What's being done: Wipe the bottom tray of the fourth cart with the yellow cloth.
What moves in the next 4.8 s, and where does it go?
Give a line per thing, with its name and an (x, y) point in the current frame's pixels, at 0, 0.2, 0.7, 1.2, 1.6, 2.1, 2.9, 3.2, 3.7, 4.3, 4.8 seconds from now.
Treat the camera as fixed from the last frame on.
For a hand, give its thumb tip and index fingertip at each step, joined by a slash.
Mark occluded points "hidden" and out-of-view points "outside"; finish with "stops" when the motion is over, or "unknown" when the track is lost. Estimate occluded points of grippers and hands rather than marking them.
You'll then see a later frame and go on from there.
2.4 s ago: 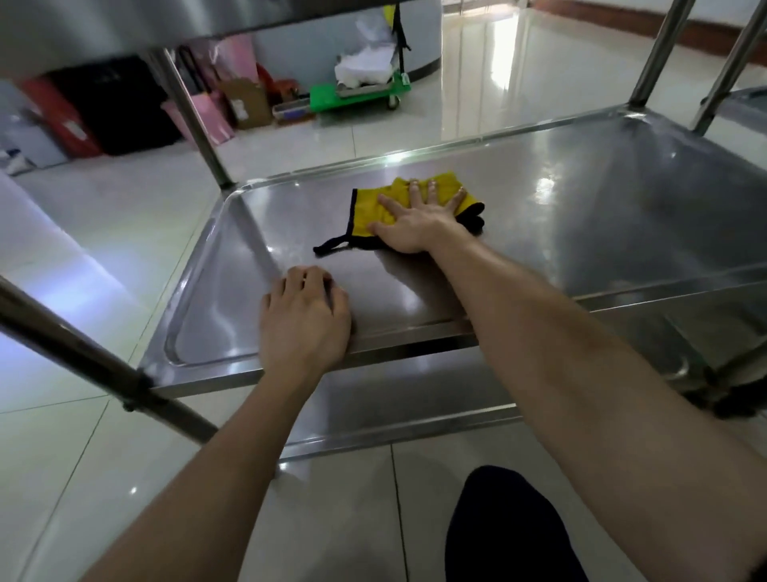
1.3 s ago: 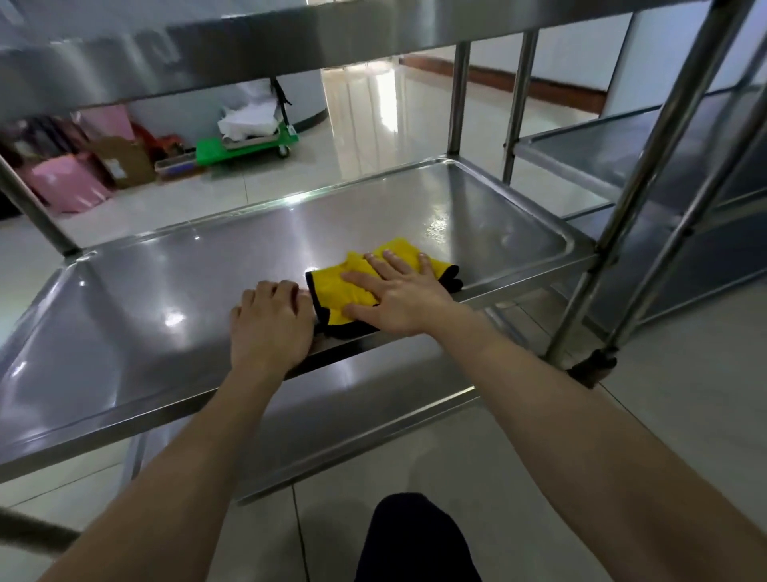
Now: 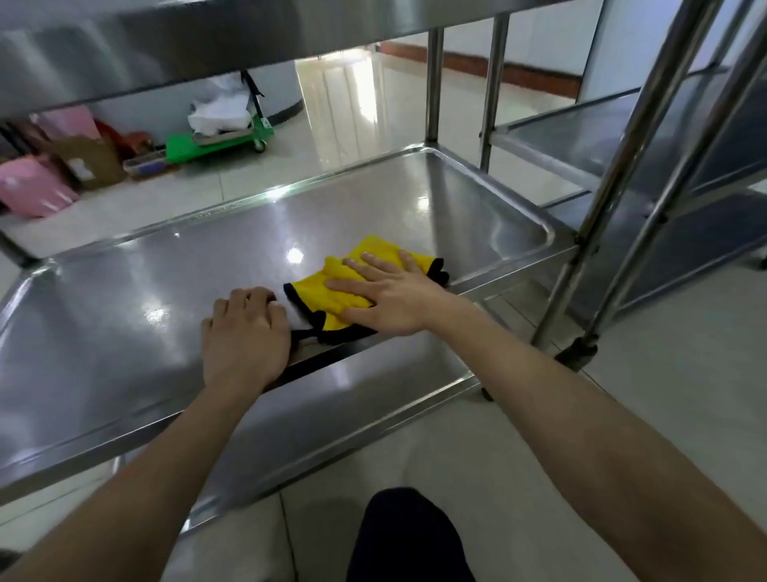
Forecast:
yellow cloth with black trim: (363, 286) (453, 244) (365, 218) (340, 304) (319, 266) (250, 234) (246, 342) (250, 337) (161, 517) (195, 475) (218, 461)
left hand: (269, 306)/(265, 307) (275, 307)/(273, 305) (278, 301)/(274, 306) (250, 302)/(255, 296) (177, 334)/(174, 341) (168, 335)/(171, 340) (180, 340)/(175, 345) (162, 341)/(155, 335) (69, 516)/(83, 515) (135, 528)/(146, 511) (69, 501)/(61, 515)
right hand: (343, 309)/(331, 275) (423, 261)/(424, 229) (333, 232)/(339, 209) (296, 336)/(293, 294) (278, 291)/(287, 254) (207, 256)/(223, 229) (241, 281)/(238, 263) (253, 299)/(265, 276) (211, 477)/(213, 453) (203, 479)/(212, 438) (172, 494)/(199, 439)

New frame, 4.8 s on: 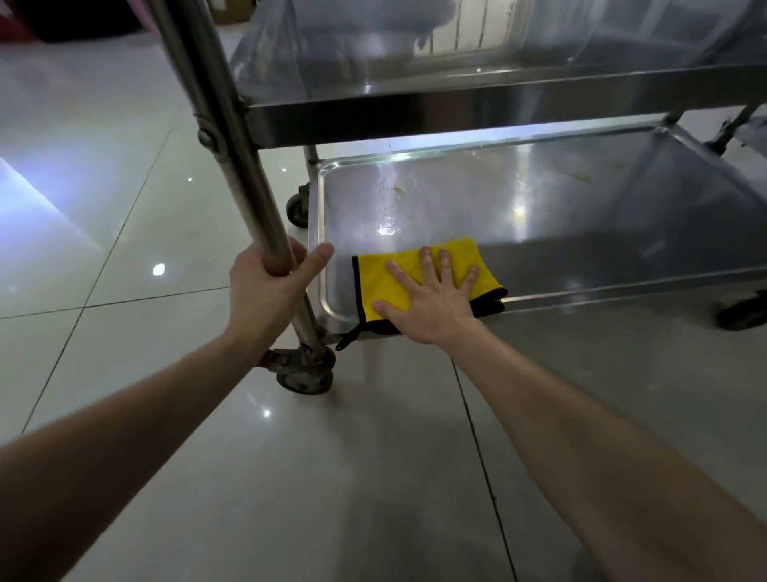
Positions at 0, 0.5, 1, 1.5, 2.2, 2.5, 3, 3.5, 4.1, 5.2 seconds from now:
yellow cloth with black trim: (423, 283) (419, 277) (444, 222) (365, 272) (451, 229) (363, 233) (424, 270) (451, 277) (605, 244) (639, 246)
left hand: (328, 245)/(306, 263) (297, 239)/(295, 261) (294, 245)/(293, 267) (298, 246)/(294, 249) (296, 248)/(288, 248) (293, 247)/(288, 258) (296, 247)/(297, 253) (406, 368)/(385, 330) (450, 329)/(431, 268) (492, 313)/(454, 256)
right hand: (377, 298)/(397, 257) (376, 297)/(390, 254) (397, 230)/(416, 200) (324, 289)/(328, 256) (402, 236)/(424, 205) (321, 246)/(336, 216) (398, 291)/(389, 259) (428, 302)/(417, 261) (571, 251)/(579, 220) (604, 253)/(613, 225)

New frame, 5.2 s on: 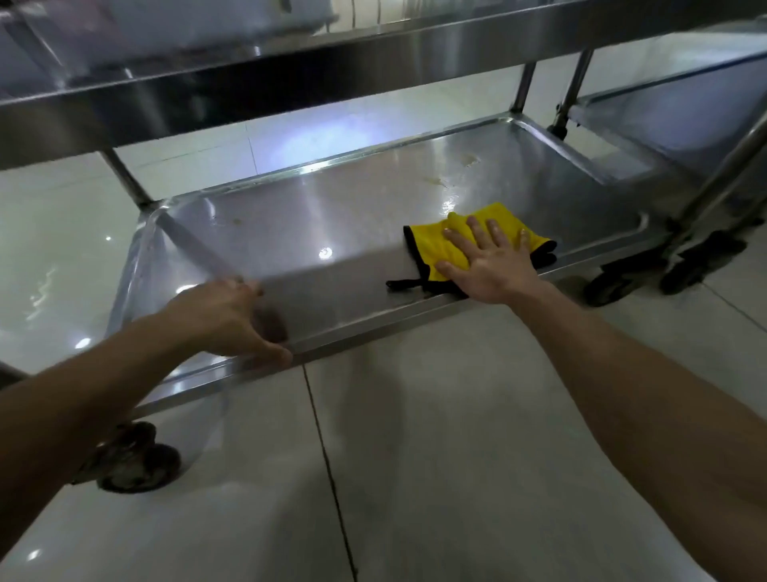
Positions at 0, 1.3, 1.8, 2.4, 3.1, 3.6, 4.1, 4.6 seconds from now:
yellow cloth with black trim: (475, 246) (428, 220) (583, 206) (507, 243) (464, 222) (454, 251) (359, 247) (338, 304)
left hand: (301, 361)/(270, 297) (451, 308)/(399, 256) (460, 306)/(401, 258) (455, 309)/(402, 255) (448, 308)/(397, 251) (352, 315)/(297, 290) (314, 330)/(272, 294) (270, 384)/(255, 324)
right hand: (440, 261)/(451, 228) (405, 236)/(400, 212) (550, 211)/(559, 190) (487, 263)/(482, 229) (438, 238)/(436, 210) (407, 244)/(456, 215) (321, 263)/(336, 216) (303, 350)/(293, 274)

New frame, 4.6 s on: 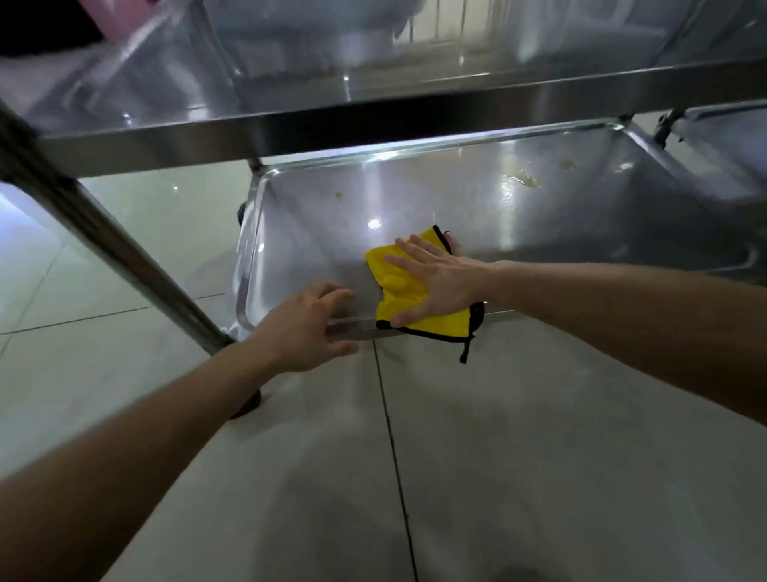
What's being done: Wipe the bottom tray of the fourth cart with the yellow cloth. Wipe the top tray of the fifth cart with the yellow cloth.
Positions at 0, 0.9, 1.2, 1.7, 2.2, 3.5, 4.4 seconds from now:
yellow cloth with black trim: (424, 286) (348, 242) (282, 265) (292, 314) (267, 357) hidden hidden
left hand: (361, 345)/(350, 291) (197, 313)/(192, 295) (198, 312)/(194, 286) (206, 311)/(185, 303) (140, 427)/(152, 359) unknown
right hand: (391, 321)/(384, 252) (295, 261)/(324, 216) (228, 285)/(248, 239) (317, 344)/(266, 318) (262, 340)/(218, 337) unknown

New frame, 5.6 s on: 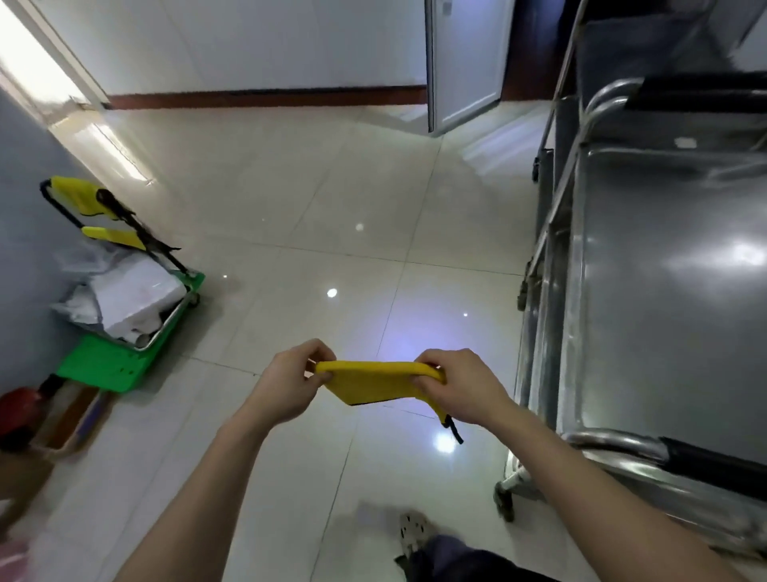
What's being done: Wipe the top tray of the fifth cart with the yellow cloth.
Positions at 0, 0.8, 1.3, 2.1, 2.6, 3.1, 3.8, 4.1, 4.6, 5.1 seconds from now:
yellow cloth with black trim: (378, 383) (459, 260) (483, 211) (508, 271) (540, 319) (543, 325) (592, 340) (582, 306) (546, 309) (608, 318)
left hand: (325, 373)/(331, 366) (425, 194)/(414, 202) (469, 203)/(484, 199) (514, 259)/(518, 255) (546, 295)/(552, 298) (553, 259)/(555, 261) (551, 265)/(543, 265) stops
right hand: (419, 377)/(415, 379) (469, 253)/(470, 261) (490, 208)/(491, 218) (511, 284)/(516, 287) (545, 328)/(561, 337) (540, 302)/(559, 310) (587, 314)/(613, 330) (574, 285)/(595, 293) (538, 291)/(558, 298) (599, 294)/(623, 306)

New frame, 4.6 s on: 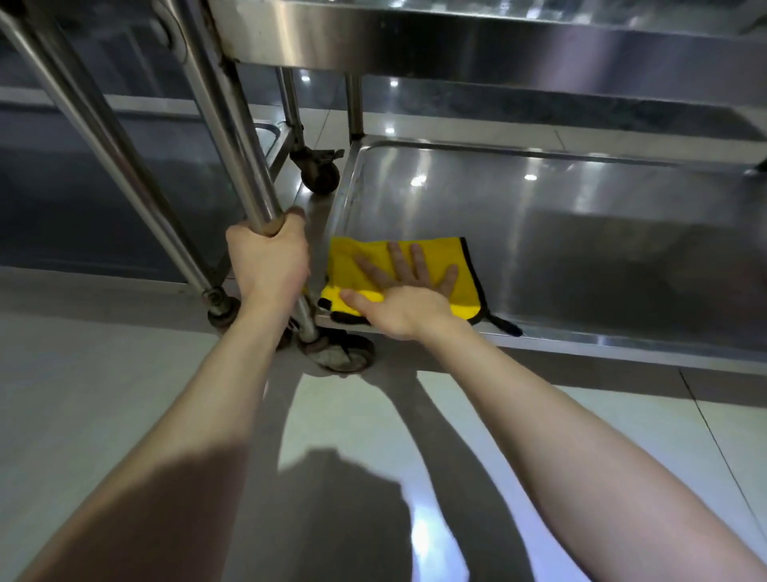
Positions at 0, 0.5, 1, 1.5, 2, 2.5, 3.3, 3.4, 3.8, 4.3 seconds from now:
yellow cloth with black trim: (401, 280) (409, 186) (384, 262) (486, 236) (418, 212) (487, 291) (602, 208) (573, 193) (506, 216) (594, 298)
left hand: (297, 210)/(279, 225) (293, 222)/(290, 236) (297, 210)/(285, 232) (285, 216)/(279, 227) (281, 216)/(279, 231) (301, 209)/(245, 240) (462, 273)/(448, 264) (461, 273)/(447, 261) (447, 263)/(437, 256) (516, 267)/(494, 265)
right hand: (345, 291)/(362, 255) (355, 182)/(378, 165) (342, 291)/(338, 253) (453, 251)/(448, 215) (371, 223)/(379, 196) (468, 332)/(448, 285) (558, 206)/(567, 186) (528, 190)/(539, 172) (470, 225)/(469, 199) (554, 316)/(545, 277)

